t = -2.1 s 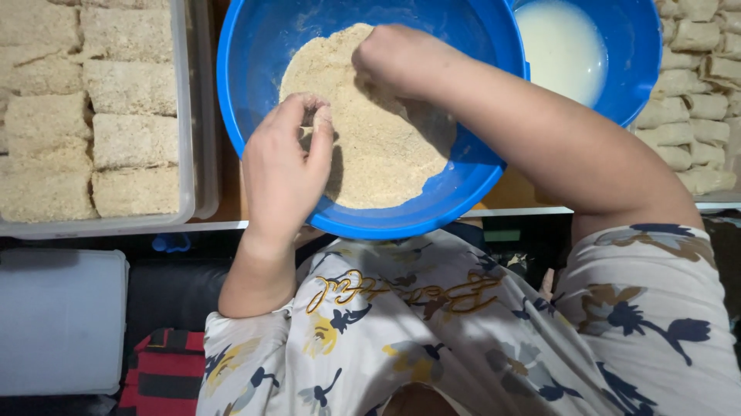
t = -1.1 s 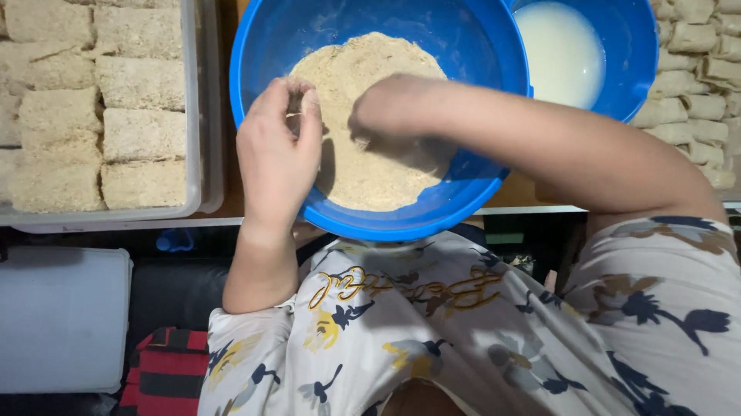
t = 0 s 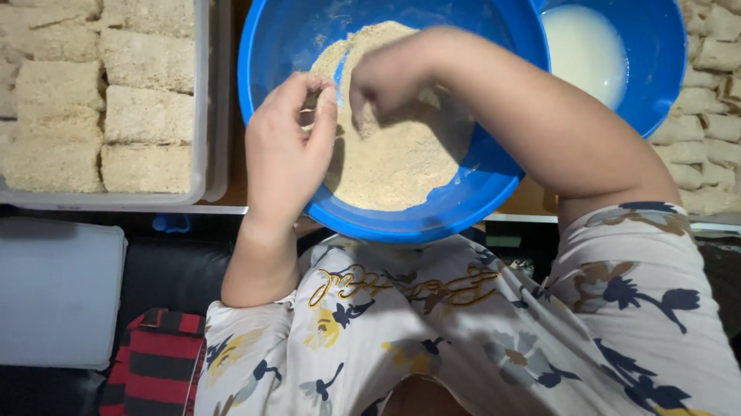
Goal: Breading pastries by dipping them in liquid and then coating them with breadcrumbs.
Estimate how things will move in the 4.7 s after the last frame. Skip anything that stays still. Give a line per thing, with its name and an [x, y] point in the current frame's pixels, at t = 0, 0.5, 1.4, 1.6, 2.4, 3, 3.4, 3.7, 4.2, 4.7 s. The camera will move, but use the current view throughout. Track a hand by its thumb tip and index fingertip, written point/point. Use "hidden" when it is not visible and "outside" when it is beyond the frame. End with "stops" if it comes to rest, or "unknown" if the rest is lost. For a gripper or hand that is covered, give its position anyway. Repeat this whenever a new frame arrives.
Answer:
left hand: [332, 93]/[327, 86] [329, 91]/[325, 85] [333, 93]/[330, 87] [333, 94]/[330, 87] [334, 91]/[329, 88] [336, 96]/[330, 91] [337, 98]/[332, 92] [342, 102]/[335, 92] [348, 106]/[339, 97] [354, 111]/[350, 103]
right hand: [388, 122]/[358, 126] [379, 53]/[367, 50] [356, 49]/[339, 47] [357, 50]/[350, 41] [388, 48]/[354, 37] [405, 161]/[356, 105] [392, 109]/[362, 84] [435, 158]/[386, 80] [393, 129]/[391, 106] [417, 71]/[388, 59]

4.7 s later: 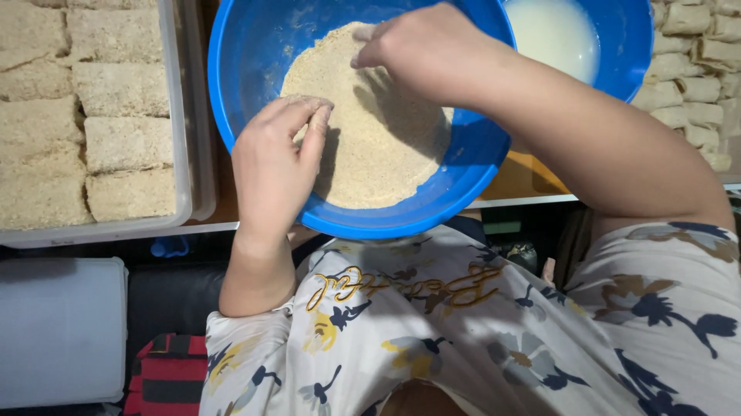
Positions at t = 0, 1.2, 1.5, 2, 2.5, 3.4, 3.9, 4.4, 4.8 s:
right hand: [390, 66]/[360, 57] [385, 56]/[339, 36] [372, 48]/[339, 19] [366, 99]/[345, 61] [384, 63]/[346, 45] [406, 123]/[409, 104] [373, 75]/[337, 59] [368, 123]/[330, 99] [389, 145]/[335, 101]

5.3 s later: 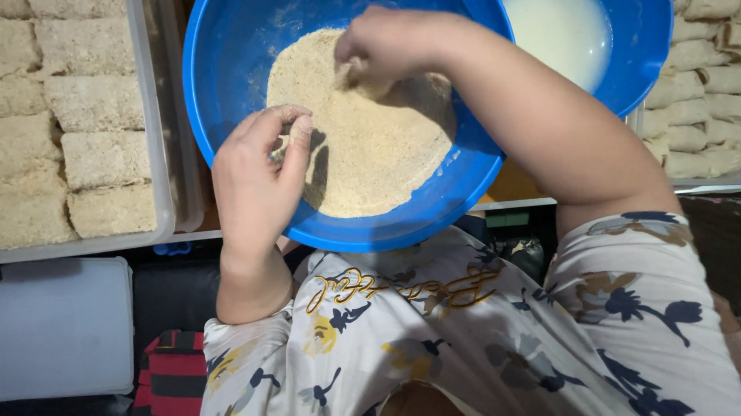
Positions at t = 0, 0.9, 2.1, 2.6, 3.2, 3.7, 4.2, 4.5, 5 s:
left hand: [306, 122]/[301, 113] [306, 121]/[301, 113] [318, 146]/[324, 131] [350, 186]/[349, 131] [359, 177]/[390, 118] [334, 122]/[323, 119] [331, 107]/[349, 95] [335, 111]/[324, 108] [355, 112]/[342, 108]
right hand: [376, 92]/[343, 68] [383, 132]/[325, 77] [399, 95]/[388, 86] [392, 101]/[383, 85] [408, 87]/[386, 68] [398, 87]/[391, 75] [397, 95]/[396, 82] [396, 100]/[401, 83] [415, 104]/[421, 85]

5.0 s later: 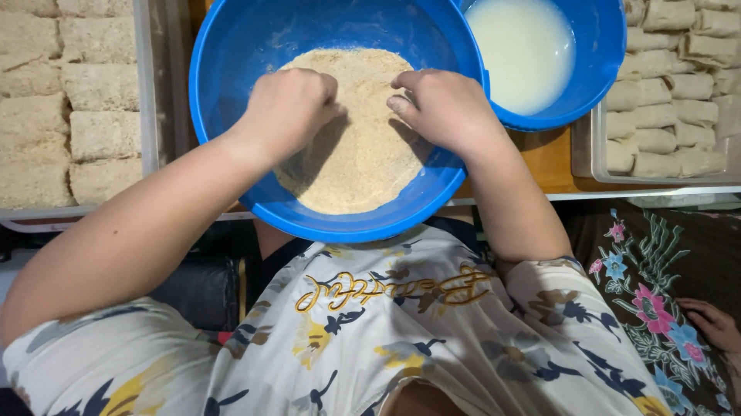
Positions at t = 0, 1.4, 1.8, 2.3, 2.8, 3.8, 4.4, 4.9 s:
left hand: [334, 109]/[322, 106] [334, 93]/[359, 67] [359, 96]/[340, 91] [366, 189]/[381, 100] [341, 148]/[359, 117] [338, 90]/[334, 77] [315, 90]/[332, 74] [363, 114]/[332, 107]

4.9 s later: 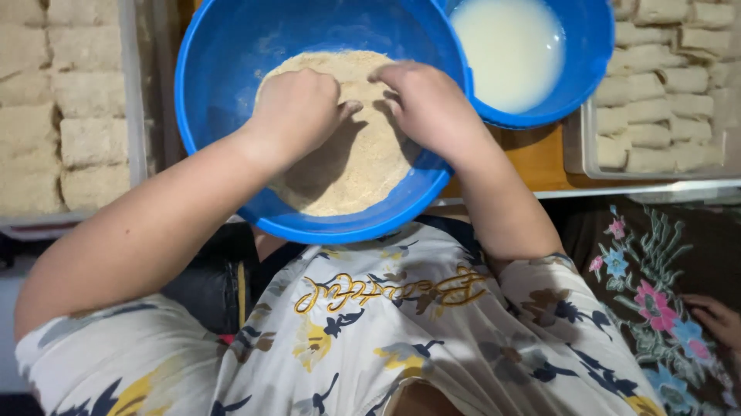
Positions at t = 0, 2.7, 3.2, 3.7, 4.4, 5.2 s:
pale rolled pastry: hidden [590, 112] [610, 76] [489, 46] hidden [506, 10]
left hand: [353, 114]/[322, 107] [609, 81]/[627, 77] unknown
right hand: [382, 102]/[375, 79] [598, 128]/[609, 97] [639, 93]/[641, 94] [504, 48]/[511, 23] [480, 47]/[488, 26] [517, 12]/outside

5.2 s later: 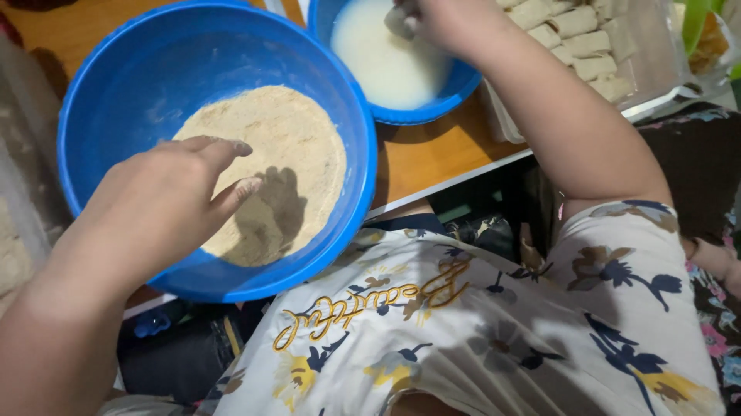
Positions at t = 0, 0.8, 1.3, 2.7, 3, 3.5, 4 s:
pale rolled pastry: [401, 22] [433, 11] hidden [295, 153] [295, 153] hidden hidden
left hand: [250, 187]/[243, 151] [227, 208]/[216, 177] [227, 198]/[204, 192] [240, 96]/[216, 120] [221, 85]/[229, 97] [235, 124]/[249, 110] [230, 130]/[223, 159]
right hand: [407, 24]/[401, 7] [444, 17]/outside [466, 2]/outside [246, 70]/[263, 96] [229, 67]/[225, 97] [233, 77]/[229, 102] [289, 97]/[308, 93]

